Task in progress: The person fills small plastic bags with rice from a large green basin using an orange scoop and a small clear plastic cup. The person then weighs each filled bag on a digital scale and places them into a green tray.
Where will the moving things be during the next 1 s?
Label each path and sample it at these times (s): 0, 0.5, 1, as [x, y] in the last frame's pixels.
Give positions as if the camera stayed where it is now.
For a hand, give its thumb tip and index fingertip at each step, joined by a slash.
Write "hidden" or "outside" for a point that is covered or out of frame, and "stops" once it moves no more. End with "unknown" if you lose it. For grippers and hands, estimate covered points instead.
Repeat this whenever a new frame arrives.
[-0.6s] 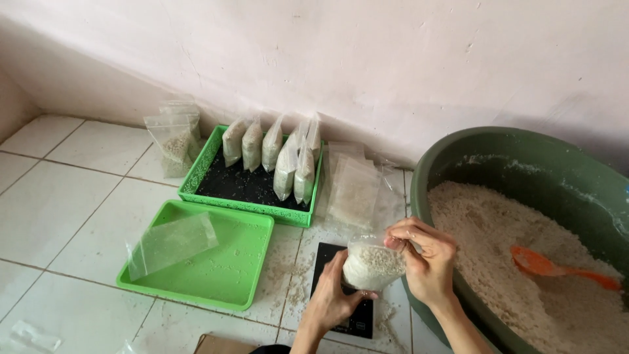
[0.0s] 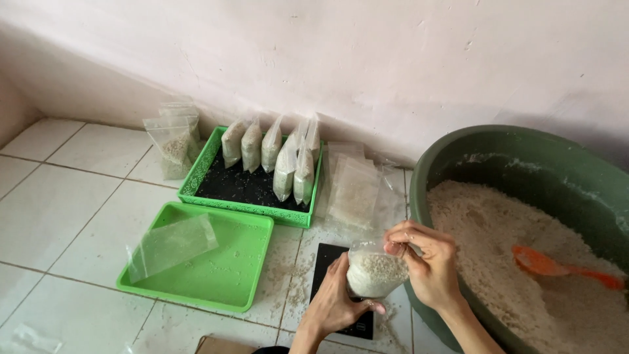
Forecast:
small clear plastic bag of rice: [375, 270] [352, 246] [248, 164]
left hand: [387, 315]/[363, 257] [346, 272]/[336, 241] [269, 177]/[244, 170]
right hand: [391, 247]/[384, 248] [390, 198]/[383, 202] [382, 224]/[384, 210]

